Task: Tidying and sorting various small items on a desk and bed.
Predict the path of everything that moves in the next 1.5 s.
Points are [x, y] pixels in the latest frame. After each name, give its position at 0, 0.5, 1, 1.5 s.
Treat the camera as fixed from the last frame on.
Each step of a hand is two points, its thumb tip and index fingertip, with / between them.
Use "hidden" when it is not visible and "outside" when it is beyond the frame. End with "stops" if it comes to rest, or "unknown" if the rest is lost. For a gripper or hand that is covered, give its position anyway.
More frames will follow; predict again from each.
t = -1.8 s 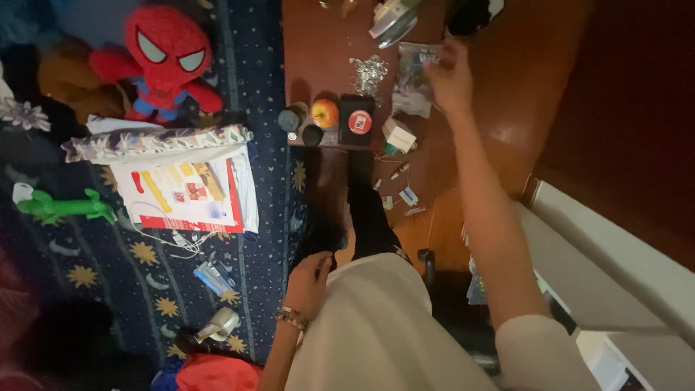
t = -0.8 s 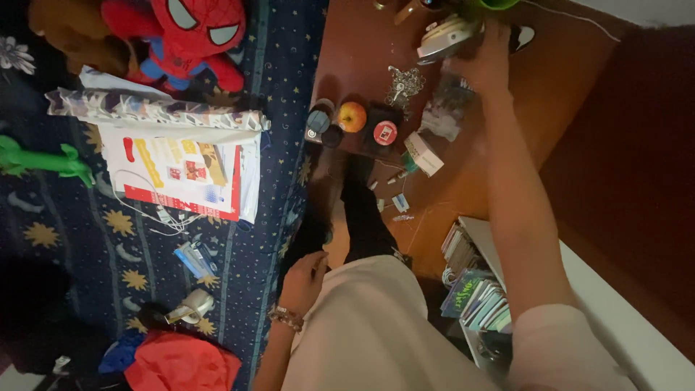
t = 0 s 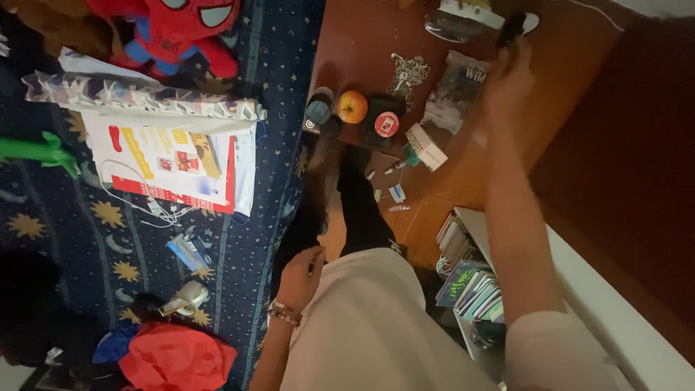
left hand: [321, 256]/[322, 249] [336, 254]/[335, 225] [353, 243]/[336, 205] [319, 160]/[304, 114]
right hand: [497, 54]/[518, 34] [429, 178]/[436, 162] [349, 248]/[339, 207] [363, 220]/[370, 173]

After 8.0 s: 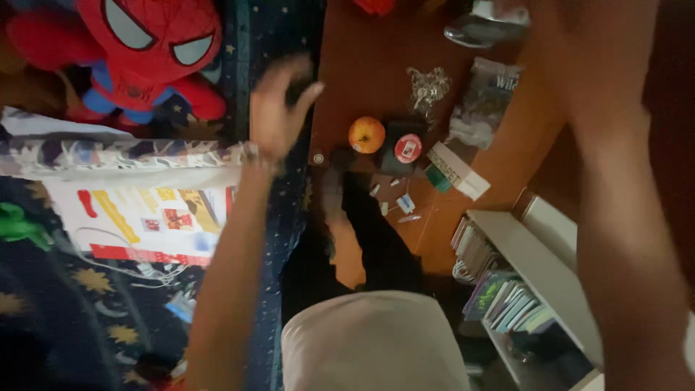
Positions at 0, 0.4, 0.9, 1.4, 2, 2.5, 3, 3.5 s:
red-yellow apple: [366, 135] [366, 135] [351, 131] [348, 126] [355, 126] stops
black wallet with round red badge: [404, 147] [404, 147] [404, 147] [404, 147] [415, 140] [382, 87] [360, 74] [398, 81]
left hand: [316, 88]/[309, 68] [364, 170]/[364, 132] [352, 150]/[357, 115] [346, 150]/[345, 108] [416, 148]/[401, 117] [377, 87]/[356, 52] [346, 58]/[329, 53] [414, 110]/[418, 92]
right hand: [534, 9]/[522, 12] [523, 201]/[547, 169] [477, 245]/[486, 230] [392, 201]/[416, 180] [404, 169]/[418, 155] [366, 122]/[389, 100] [370, 126]/[375, 108] [419, 232]/[416, 226]

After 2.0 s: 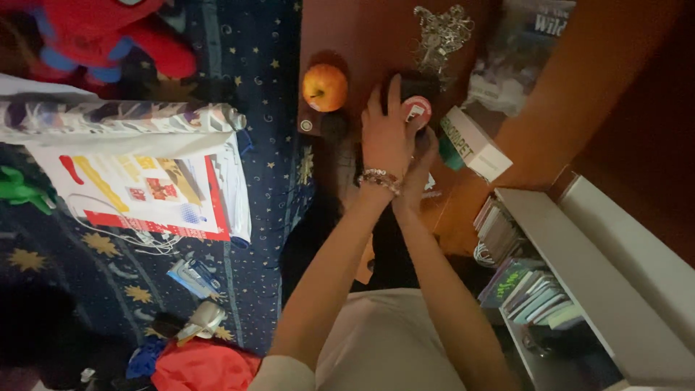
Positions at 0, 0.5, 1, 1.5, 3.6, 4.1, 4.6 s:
black wallet with round red badge: [415, 106] [357, 32] [328, 17] [356, 19] stops
left hand: [417, 116]/[398, 77] [365, 37]/outside outside [416, 68]/[420, 43] [325, 18]/[313, 15] unknown
right hand: [404, 142]/[424, 125] [357, 84]/[385, 54] [356, 88]/[365, 65] [418, 217]/[416, 209] [396, 217]/[394, 207] [376, 201]/[374, 190] [370, 194]/[367, 185]

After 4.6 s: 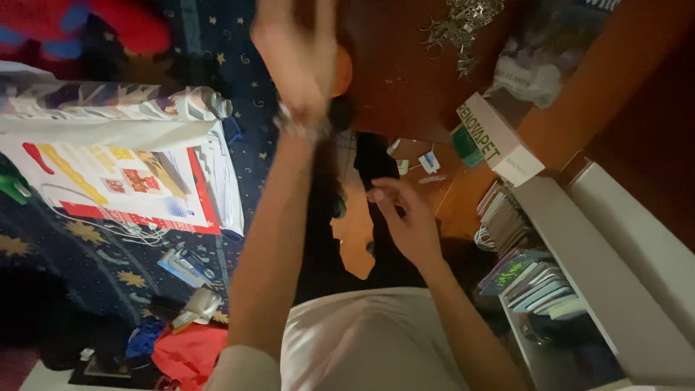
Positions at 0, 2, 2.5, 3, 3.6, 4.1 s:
tangle of silver chains: [464, 23] hidden hidden outside [448, 284] outside
left hand: outside [446, 29]/[460, 4] [439, 10]/outside [431, 30]/outside [441, 316]/[452, 298] outside
right hand: [378, 195]/[375, 183] [404, 213]/[401, 201] [413, 227]/[409, 214] [406, 216]/[398, 206] [443, 208]/[403, 208] [425, 366]/[388, 350]

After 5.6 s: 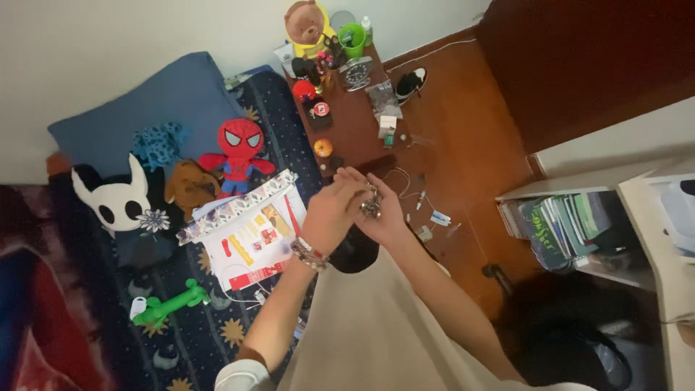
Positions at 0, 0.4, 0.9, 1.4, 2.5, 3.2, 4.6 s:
tangle of silver chains: [371, 203] [385, 207] [415, 174] [357, 103] [331, 89] stops
left hand: [365, 197]/[362, 186] [376, 215]/[378, 204] [371, 201]/[370, 194] [354, 175]/[355, 174] [357, 158]/[358, 159] [367, 143]/[364, 137] [364, 146]/[358, 141]
right hand: [371, 175]/[348, 168] [387, 184]/[377, 186] [419, 155]/[412, 160] [356, 92]/[353, 95] [339, 102]/[343, 98] [407, 103]/[407, 90] [373, 114]/[370, 103]

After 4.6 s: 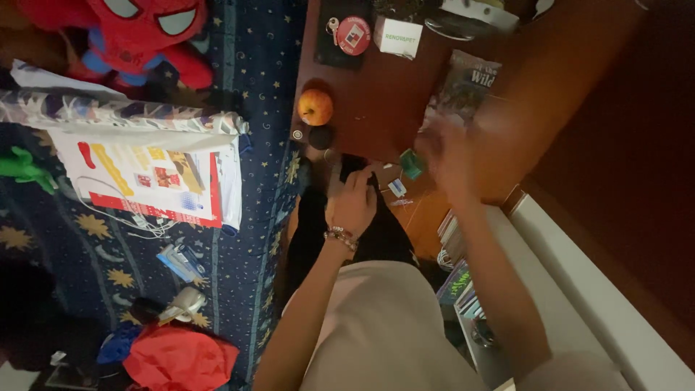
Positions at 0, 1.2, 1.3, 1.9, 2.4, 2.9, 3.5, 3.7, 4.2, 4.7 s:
white Renovapet box: [399, 37] [407, 43] [401, 36] [386, 151] [284, 275] [189, 322] [132, 253] stops
small green box: [410, 164] [422, 42] [424, 37] [413, 143] [289, 246] [166, 308] [117, 260] [123, 265] stops
left hand: [371, 189]/[369, 171] [373, 55]/[410, 12] [371, 52]/[398, 17] [383, 149]/[391, 114] [272, 271]/[261, 241] [160, 320]/[156, 303] [116, 266]/[126, 261] [138, 258]/[147, 254] [155, 280]/[147, 268] outside
right hand: [420, 139]/[433, 116] [422, 52]/[430, 28] [423, 52]/[435, 26] [421, 148]/[421, 124] [299, 244]/[298, 227] [193, 302]/[186, 282] [237, 268]/[240, 259] [236, 266]/[239, 258] [201, 297]/[205, 275] [225, 368]/[188, 343]

